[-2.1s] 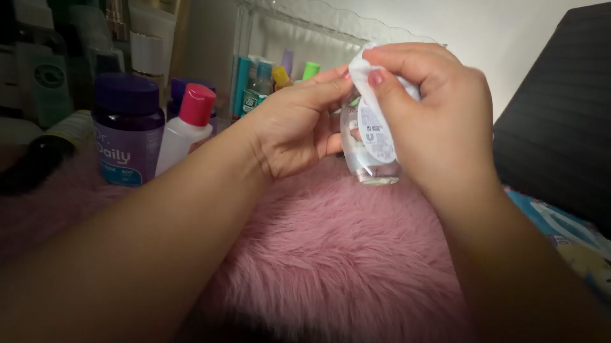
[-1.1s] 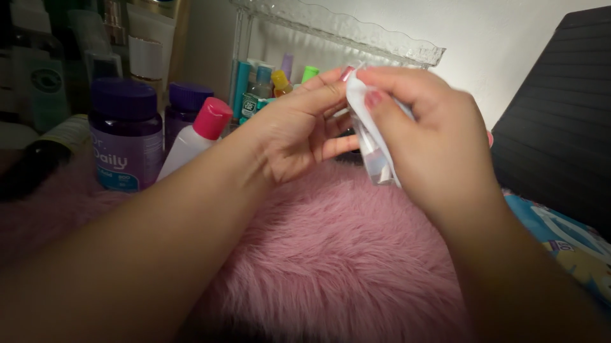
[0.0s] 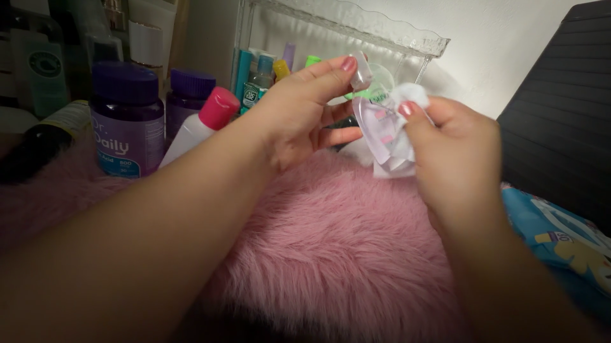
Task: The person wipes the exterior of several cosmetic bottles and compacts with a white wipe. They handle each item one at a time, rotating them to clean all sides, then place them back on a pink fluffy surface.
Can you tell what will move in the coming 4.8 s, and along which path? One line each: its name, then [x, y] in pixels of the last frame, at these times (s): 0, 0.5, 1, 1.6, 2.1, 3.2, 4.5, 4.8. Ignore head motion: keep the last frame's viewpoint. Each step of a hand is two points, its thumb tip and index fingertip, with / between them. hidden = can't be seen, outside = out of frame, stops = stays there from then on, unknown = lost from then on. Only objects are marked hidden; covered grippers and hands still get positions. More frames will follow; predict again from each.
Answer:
white wipe: [403, 133] [358, 103] [371, 88] [399, 113] [390, 125] [377, 176] [376, 83] [351, 100]
clear Eskinol bottle: [378, 119] [373, 147] [351, 140] [352, 111] [353, 112] [344, 111] [364, 127] [359, 136]
left hand: [350, 66]/[362, 67] [350, 73]/[359, 67] [357, 77]/[371, 74] [333, 43]/[358, 60] [334, 45]/[358, 66] [327, 44]/[363, 68] [343, 66]/[364, 71] [344, 61]/[367, 80]
right hand: [405, 106]/[396, 101] [363, 62]/[347, 40] [370, 56]/[362, 50] [394, 80]/[393, 73] [408, 98]/[369, 84] [385, 159]/[374, 136] [381, 91]/[366, 74] [377, 116]/[348, 101]

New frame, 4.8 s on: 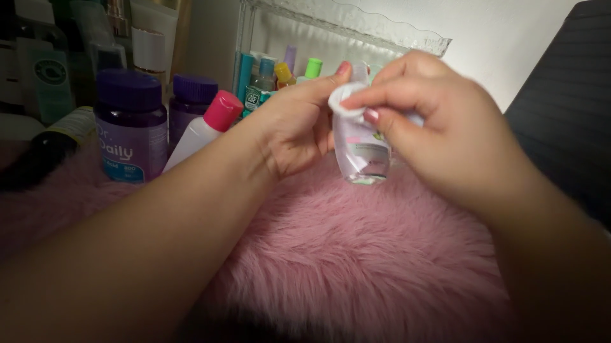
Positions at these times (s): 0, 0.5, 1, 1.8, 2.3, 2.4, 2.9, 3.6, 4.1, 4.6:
white wipe: [351, 102] [369, 108] [350, 143] [374, 146] [373, 101] [372, 99] [382, 125] [365, 108] [371, 147] [344, 173]
clear Eskinol bottle: [361, 138] [370, 143] [354, 118] [351, 120] [361, 129] [361, 131] [353, 125] [347, 122] [338, 121] [326, 107]
left hand: [344, 63]/[368, 81] [352, 66]/[364, 84] [335, 65]/[354, 77] [327, 61]/[352, 67] [338, 65]/[365, 72] [340, 64]/[365, 76] [330, 65]/[350, 77] [322, 63]/[344, 74] [321, 60]/[343, 71] [301, 49]/[317, 59]
right hand: [377, 118]/[347, 103] [383, 111]/[360, 92] [387, 163]/[351, 152] [399, 163]/[375, 145] [391, 111]/[372, 98] [386, 105]/[365, 89] [379, 118]/[369, 100] [369, 107]/[355, 90] [368, 106]/[344, 96] [359, 137]/[328, 133]

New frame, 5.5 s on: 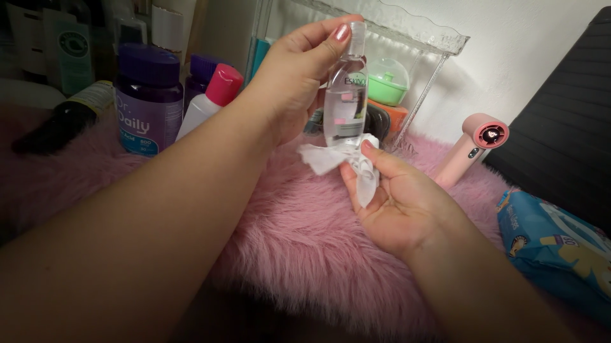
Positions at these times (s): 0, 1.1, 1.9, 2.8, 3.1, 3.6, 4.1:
white wipe: [348, 164] [340, 142] [346, 152] [395, 159] [396, 159] [399, 160] [406, 154]
clear Eskinol bottle: [347, 93] [357, 92] [334, 92] [263, 124] [253, 123] [246, 114] [247, 106]
left hand: [346, 31]/[359, 27] [367, 37]/[380, 31] [351, 31]/[347, 39] [283, 73]/[289, 66] [261, 64]/[261, 59] [244, 59]/[235, 53] [378, 48]/[362, 17]
right hand: [370, 143]/[362, 144] [406, 130]/[340, 135] [359, 143]/[348, 124] [419, 166]/[408, 148] [417, 165]/[407, 145] [420, 164]/[409, 144] [426, 156]/[414, 133]

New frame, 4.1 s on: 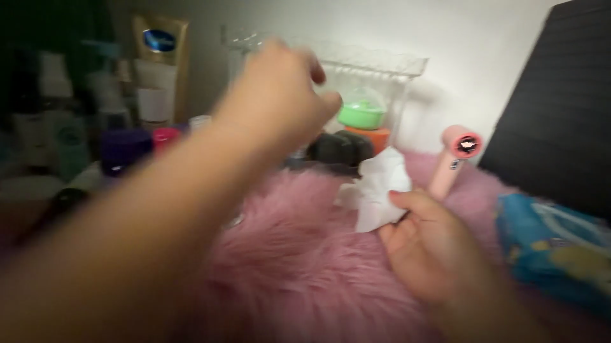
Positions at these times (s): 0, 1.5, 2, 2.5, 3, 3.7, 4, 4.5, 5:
white wipe: [379, 189] [379, 183] [349, 118] [358, 137] [377, 123] [362, 140] [399, 138] [416, 135] [377, 125]
green-capped oil bottle: hidden [338, 164] [344, 177] [332, 173] [334, 172] [343, 172] [347, 169] [322, 164] [330, 163]
left hand: [328, 105]/[311, 80] [351, 148]/[345, 154] [355, 159]/[351, 174] [335, 144]/[340, 168] [321, 128]/[361, 161] [368, 190]/[341, 158] [370, 179]/[342, 159] [306, 130]/[329, 143] [310, 139]/[330, 151]
right hand: [395, 189]/[384, 167] [395, 182]/[390, 157] [383, 118]/[355, 114] [371, 155]/[353, 131] [395, 129]/[352, 121] [370, 130]/[353, 125] [424, 117]/[391, 103] [464, 126]/[413, 93] [387, 121]/[372, 105]

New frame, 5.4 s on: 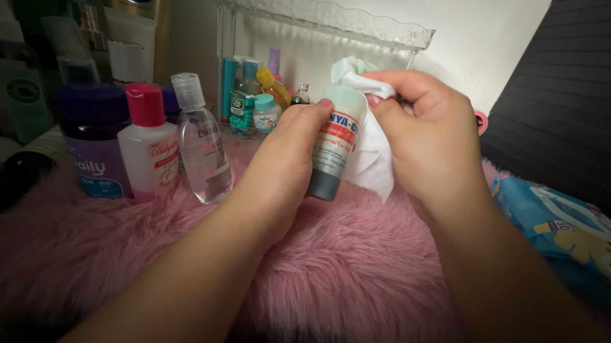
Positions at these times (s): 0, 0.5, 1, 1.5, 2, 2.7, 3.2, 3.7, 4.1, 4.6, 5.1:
white wipe: [370, 129] [364, 139] [326, 178] [384, 116] [362, 123] [356, 128] [317, 212] [365, 113] [371, 132] [354, 114] [328, 138]
green-capped oil bottle: [336, 136] [326, 137] [316, 128] [316, 130] [320, 140] [318, 140] [310, 132] [318, 133] [313, 134] [312, 138] [304, 135]
left hand: [320, 104]/[338, 119] [309, 84]/[346, 113] [299, 86]/[337, 107] [293, 83]/[338, 113] [301, 94]/[344, 121] [299, 96]/[336, 118] [287, 81]/[333, 108] [306, 84]/[340, 118] [294, 83]/[333, 113] [295, 84]/[331, 105] [280, 83]/[328, 103]
right hand: [374, 98]/[361, 83] [363, 117]/[355, 98] [347, 194]/[328, 173] [408, 98]/[387, 77] [350, 105]/[342, 80] [353, 121]/[337, 101] [327, 218]/[301, 200] [343, 79]/[336, 70] [348, 94]/[339, 87] [344, 98]/[334, 84] [329, 137]/[314, 120]

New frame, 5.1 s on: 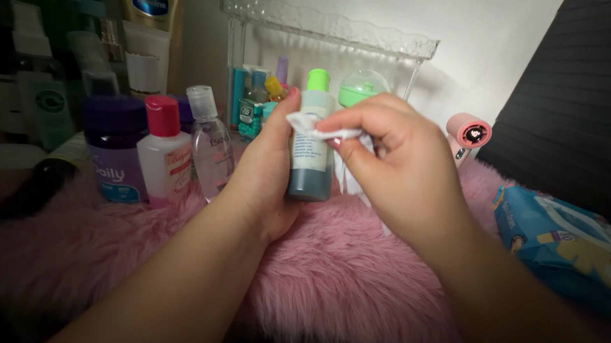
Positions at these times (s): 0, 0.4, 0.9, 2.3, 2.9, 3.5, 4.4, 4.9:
white wipe: [336, 143] [328, 179] [402, 172] [328, 167] [402, 165] [373, 128] [374, 141] [373, 133]
left hand: [291, 91]/[335, 110] [278, 88]/[326, 103] [283, 92]/[325, 111] [283, 94]/[332, 114] [293, 94]/[335, 112] [309, 93]/[341, 116] [301, 90]/[337, 117] [309, 92]/[341, 115]
right hand: [337, 143]/[323, 126] [334, 182]/[312, 167] [390, 146]/[372, 132] [329, 171]/[308, 158] [395, 148]/[376, 136] [358, 94]/[341, 89] [355, 96]/[344, 90] [357, 100]/[345, 94]

